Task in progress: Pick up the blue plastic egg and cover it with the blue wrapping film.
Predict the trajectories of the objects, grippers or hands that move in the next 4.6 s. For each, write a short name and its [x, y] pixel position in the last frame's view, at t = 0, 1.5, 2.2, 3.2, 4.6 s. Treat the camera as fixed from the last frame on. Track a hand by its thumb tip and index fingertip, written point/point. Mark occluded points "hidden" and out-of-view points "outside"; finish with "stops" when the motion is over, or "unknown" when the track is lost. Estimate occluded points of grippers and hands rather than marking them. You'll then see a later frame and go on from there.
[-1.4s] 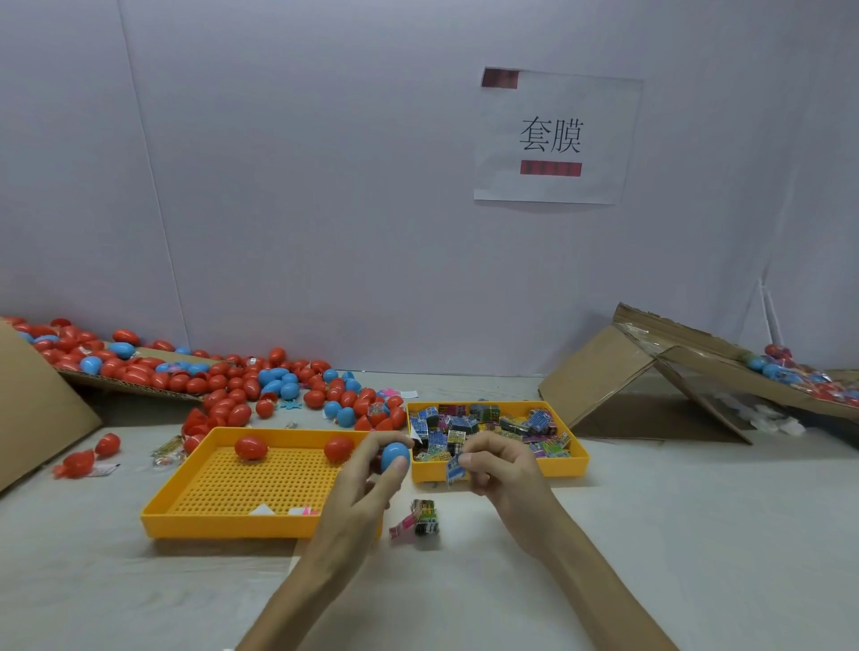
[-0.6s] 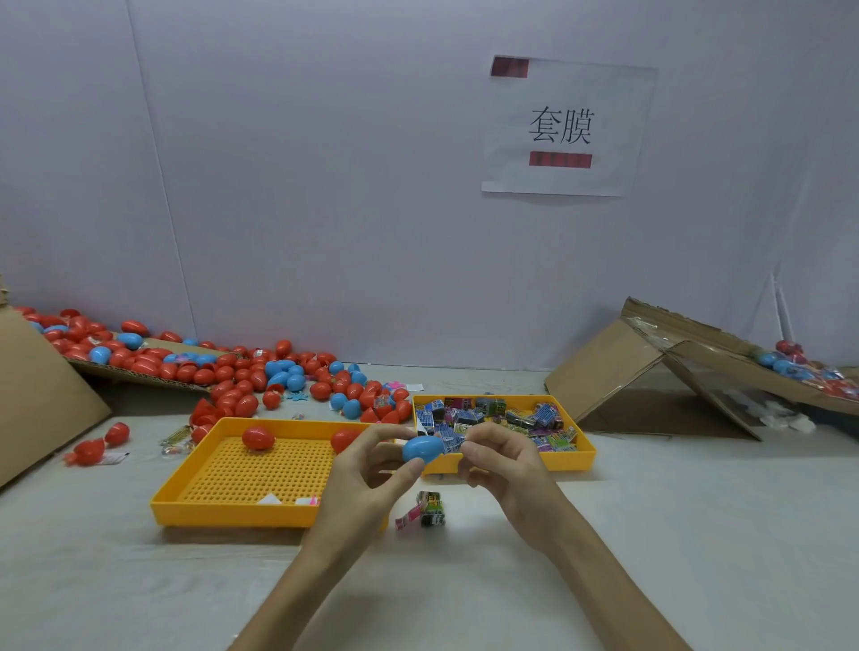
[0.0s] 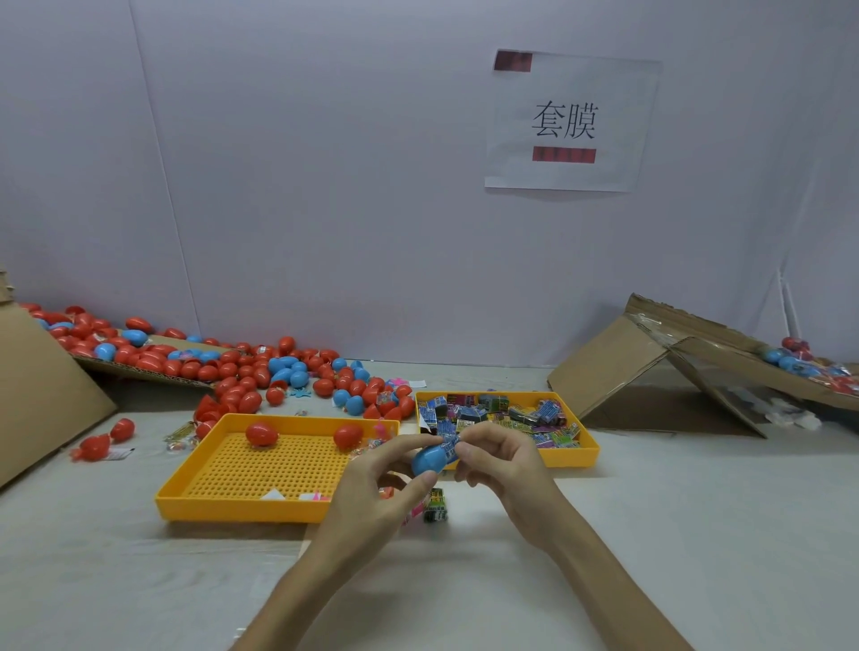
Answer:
blue plastic egg: [431, 460] [425, 455] [430, 463] [423, 468] [407, 452]
blue wrapping film: [447, 450] [441, 444] [442, 455] [428, 462] [411, 438]
left hand: [437, 471]/[443, 438] [434, 465]/[429, 436] [437, 472]/[439, 441] [433, 478]/[428, 453] [423, 455]/[402, 447]
right hand: [453, 446]/[453, 445] [451, 449]/[449, 442] [449, 446]/[445, 438] [436, 461]/[436, 454] [421, 467]/[419, 443]

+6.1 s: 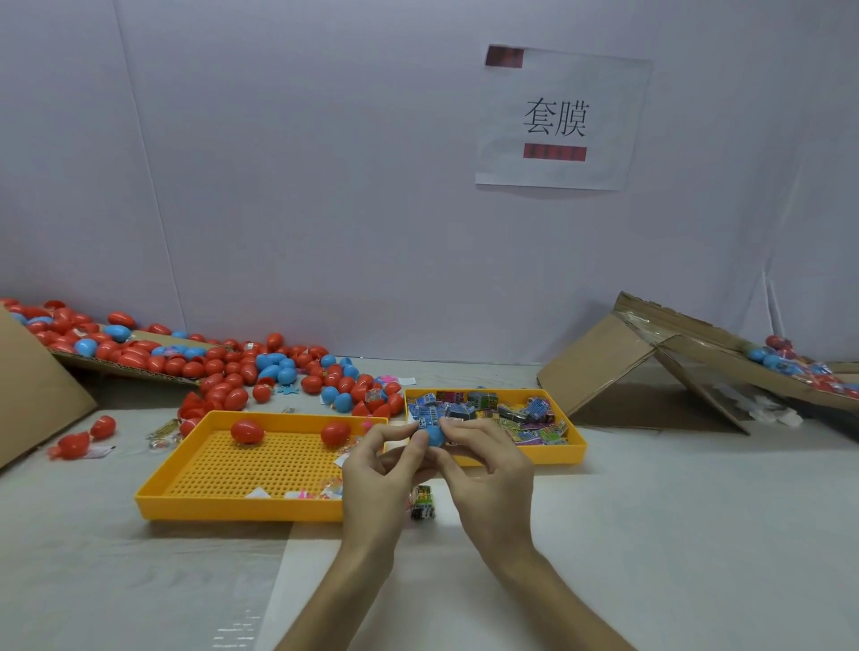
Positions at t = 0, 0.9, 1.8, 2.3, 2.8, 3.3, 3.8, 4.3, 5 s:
left hand: [421, 435]/[420, 429] [424, 430]/[427, 420] [410, 436]/[443, 429] [414, 428]/[456, 429] [424, 430]/[449, 428] [419, 428]/[442, 422] [418, 428]/[432, 417] [417, 432]/[431, 420] [425, 429]/[424, 429]

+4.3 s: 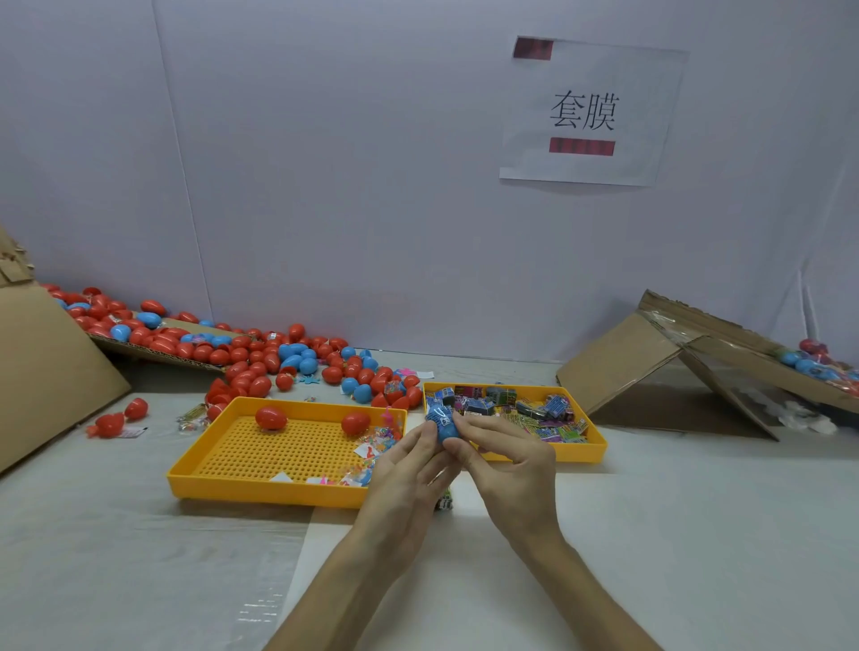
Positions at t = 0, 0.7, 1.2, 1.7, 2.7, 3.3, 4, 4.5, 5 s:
blue plastic egg: [444, 425] [442, 431] [449, 431] [455, 436] [458, 439] [447, 427] [446, 433] [457, 440] [437, 426]
blue wrapping film: [442, 419] [442, 425] [448, 423] [454, 426] [458, 433] [448, 421] [448, 428] [457, 435] [437, 419]
left hand: [438, 423]/[451, 412] [446, 421]/[444, 421] [458, 428]/[450, 436] [477, 441]/[461, 401] [469, 450]/[461, 411] [453, 432]/[450, 398] [458, 446]/[447, 404] [464, 448]/[459, 414] [445, 437]/[431, 404]
right hand: [450, 444]/[459, 413] [463, 431]/[459, 424] [465, 438]/[467, 442] [466, 439]/[474, 442] [472, 445]/[475, 446] [464, 428]/[466, 419] [458, 443]/[452, 443] [471, 447]/[478, 464] [449, 443]/[452, 410]

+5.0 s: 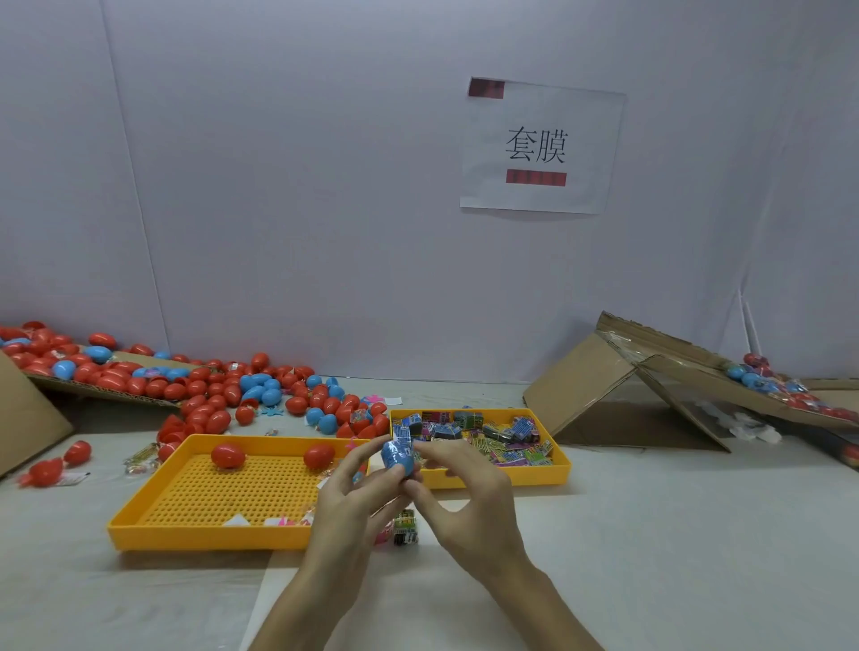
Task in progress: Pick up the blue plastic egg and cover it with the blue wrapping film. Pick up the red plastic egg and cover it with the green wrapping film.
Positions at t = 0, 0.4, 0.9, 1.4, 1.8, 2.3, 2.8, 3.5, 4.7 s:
blue plastic egg: [399, 458] [404, 457] [397, 459] [411, 467] [416, 468] [410, 468] [422, 468] [480, 415] hidden
blue wrapping film: [399, 450] [404, 453] [397, 454] [412, 463] [417, 465] [411, 464] [422, 462] [480, 418] hidden
stack of green wrapping films: [404, 528] [404, 528] [404, 528] [404, 528] [404, 528] [404, 528] [404, 528] hidden [412, 494]
left hand: [407, 469]/[394, 434] [400, 462]/[398, 433] [389, 457]/[401, 428] [402, 453]/[419, 440] [406, 457]/[419, 440] [432, 475]/[419, 437] [434, 480]/[421, 437] [439, 517]/[458, 496] [418, 493]/[436, 485]
right hand: [411, 475]/[413, 441] [415, 478]/[416, 441] [436, 450]/[430, 425] [423, 470]/[421, 465] [427, 467]/[427, 468] [427, 466]/[426, 460] [436, 453]/[425, 437] [490, 412]/[474, 417] [434, 481]/[412, 473]

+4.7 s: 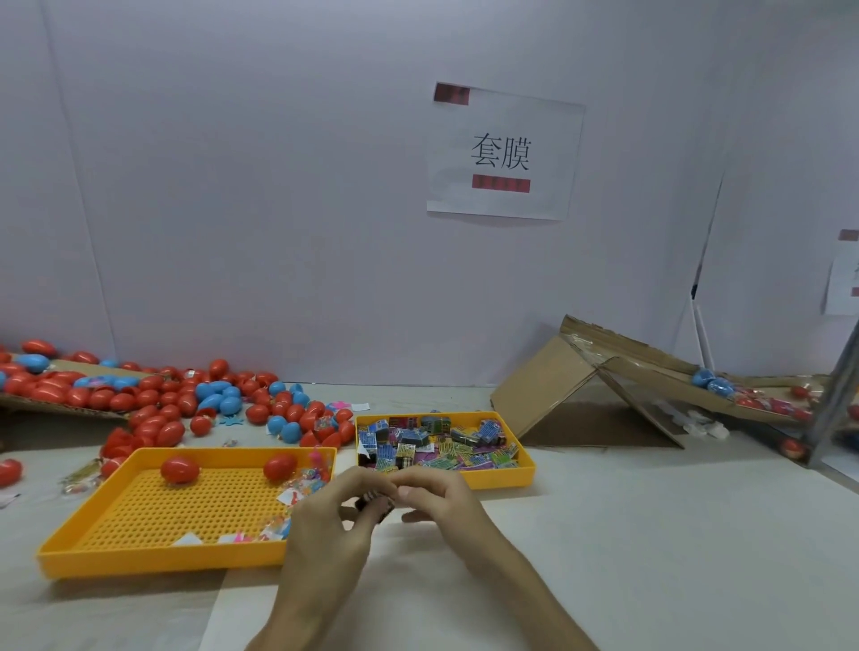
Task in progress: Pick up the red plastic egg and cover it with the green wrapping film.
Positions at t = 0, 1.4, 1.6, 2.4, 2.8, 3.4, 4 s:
stack of green wrapping films: [374, 503] [359, 471] [360, 473] [366, 477] [371, 476] [369, 474] [348, 468]
green wrapping film: hidden hidden hidden hidden hidden [387, 475] [431, 468]
left hand: [382, 501]/[400, 493] [360, 470]/[353, 440] [357, 470]/[353, 444] [365, 469]/[361, 453] [368, 469]/[361, 457] [367, 463]/[360, 451] [346, 457]/[340, 443]
right hand: [399, 488]/[376, 481] [373, 494]/[372, 480] [369, 495]/[372, 485] [386, 488]/[376, 484] [393, 479]/[383, 481] [399, 477]/[395, 482] [430, 448]/[428, 457]

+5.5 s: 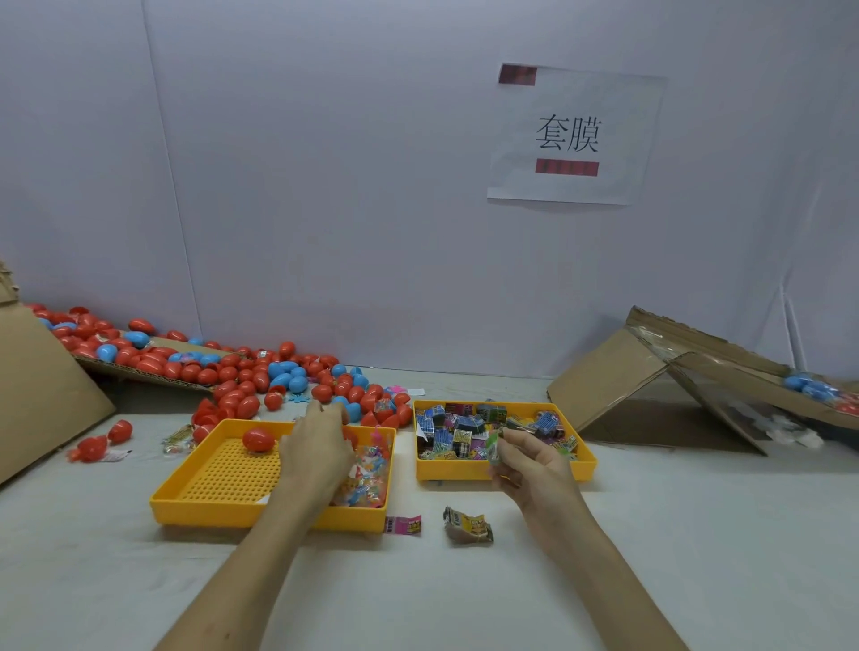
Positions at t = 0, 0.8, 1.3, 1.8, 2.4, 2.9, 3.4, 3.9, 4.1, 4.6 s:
green wrapping film: [494, 450] [479, 458] [471, 462] [468, 452] [461, 462] [458, 458] [454, 458] [454, 461] [456, 463] [453, 447]
red plastic egg: [348, 440] [452, 453] [448, 465] [448, 460] [442, 466] [444, 460] [444, 461] [444, 463] [448, 468] [441, 461]
left hand: [350, 433]/[345, 411] [459, 451]/[463, 436] [461, 466]/[459, 438] [451, 450]/[451, 438] [436, 440]/[453, 453] [436, 441]/[453, 447] [441, 449]/[455, 443] [446, 451]/[453, 443] [448, 450]/[454, 448] [438, 444]/[440, 448]
right hand: [491, 444]/[491, 432] [476, 451]/[477, 434] [478, 451]/[473, 437] [476, 452]/[473, 438] [462, 460]/[466, 447] [460, 467]/[461, 456] [457, 465]/[460, 460] [457, 467]/[457, 459] [456, 467]/[460, 457] [448, 462]/[452, 449]

